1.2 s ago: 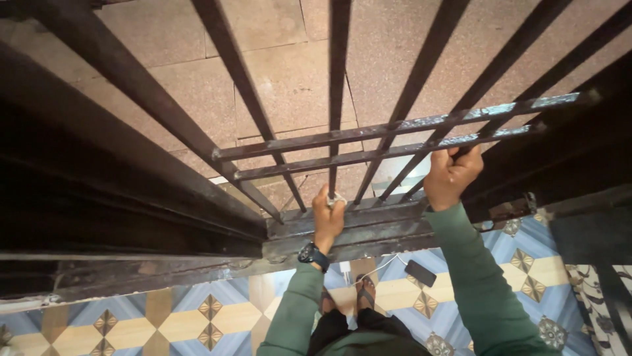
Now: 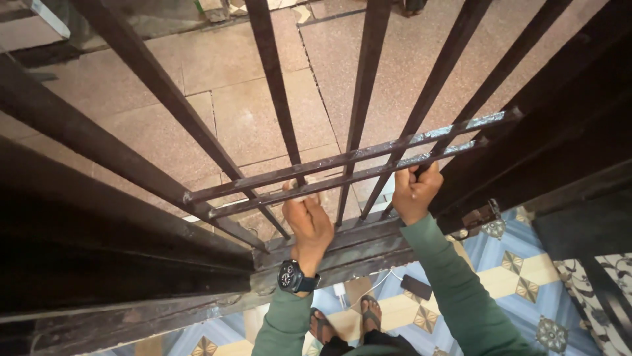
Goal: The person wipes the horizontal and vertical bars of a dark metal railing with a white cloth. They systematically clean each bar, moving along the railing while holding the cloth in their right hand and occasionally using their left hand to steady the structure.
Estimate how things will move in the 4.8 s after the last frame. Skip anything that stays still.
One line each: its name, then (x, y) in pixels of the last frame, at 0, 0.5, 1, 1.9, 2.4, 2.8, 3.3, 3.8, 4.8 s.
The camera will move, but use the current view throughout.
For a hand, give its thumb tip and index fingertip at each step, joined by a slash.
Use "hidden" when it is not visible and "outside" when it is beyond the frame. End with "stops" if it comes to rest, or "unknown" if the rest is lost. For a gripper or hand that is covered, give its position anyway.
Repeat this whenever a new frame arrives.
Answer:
white cloth: (293, 189) (347, 202) (344, 218) (348, 201) (336, 226) (298, 226) (299, 209) (301, 211) (316, 218)
left hand: (309, 191)/(313, 189) (348, 200)/(343, 193) (345, 217)/(343, 216) (351, 200)/(345, 194) (335, 227)/(333, 217) (289, 236)/(290, 219) (312, 195)/(309, 200) (314, 197)/(310, 210) (320, 216)/(313, 209)
right hand: (403, 159)/(411, 168) (439, 159)/(446, 166) stops

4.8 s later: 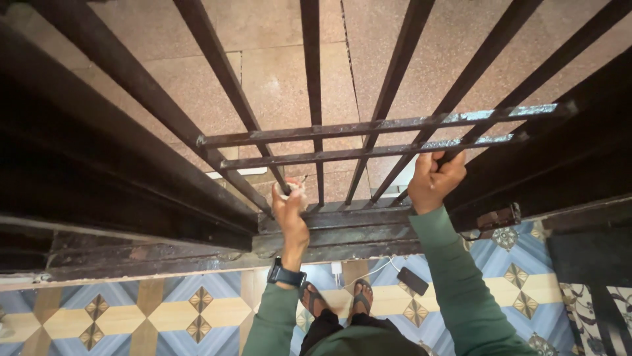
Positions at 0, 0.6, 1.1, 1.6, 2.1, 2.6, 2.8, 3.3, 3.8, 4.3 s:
white cloth: (295, 192) (285, 179) (292, 198) (293, 215) (230, 182) (266, 206) (247, 191) (254, 188) (233, 139) (246, 168)
left hand: (300, 190)/(295, 182) (287, 165)/(284, 161) (301, 184)/(300, 193) (288, 213)/(285, 204) (240, 179)/(199, 158) (275, 206)/(252, 188) (262, 191)/(221, 164) (272, 194)/(237, 171) (227, 151)/(216, 124) (243, 175)/(247, 170)

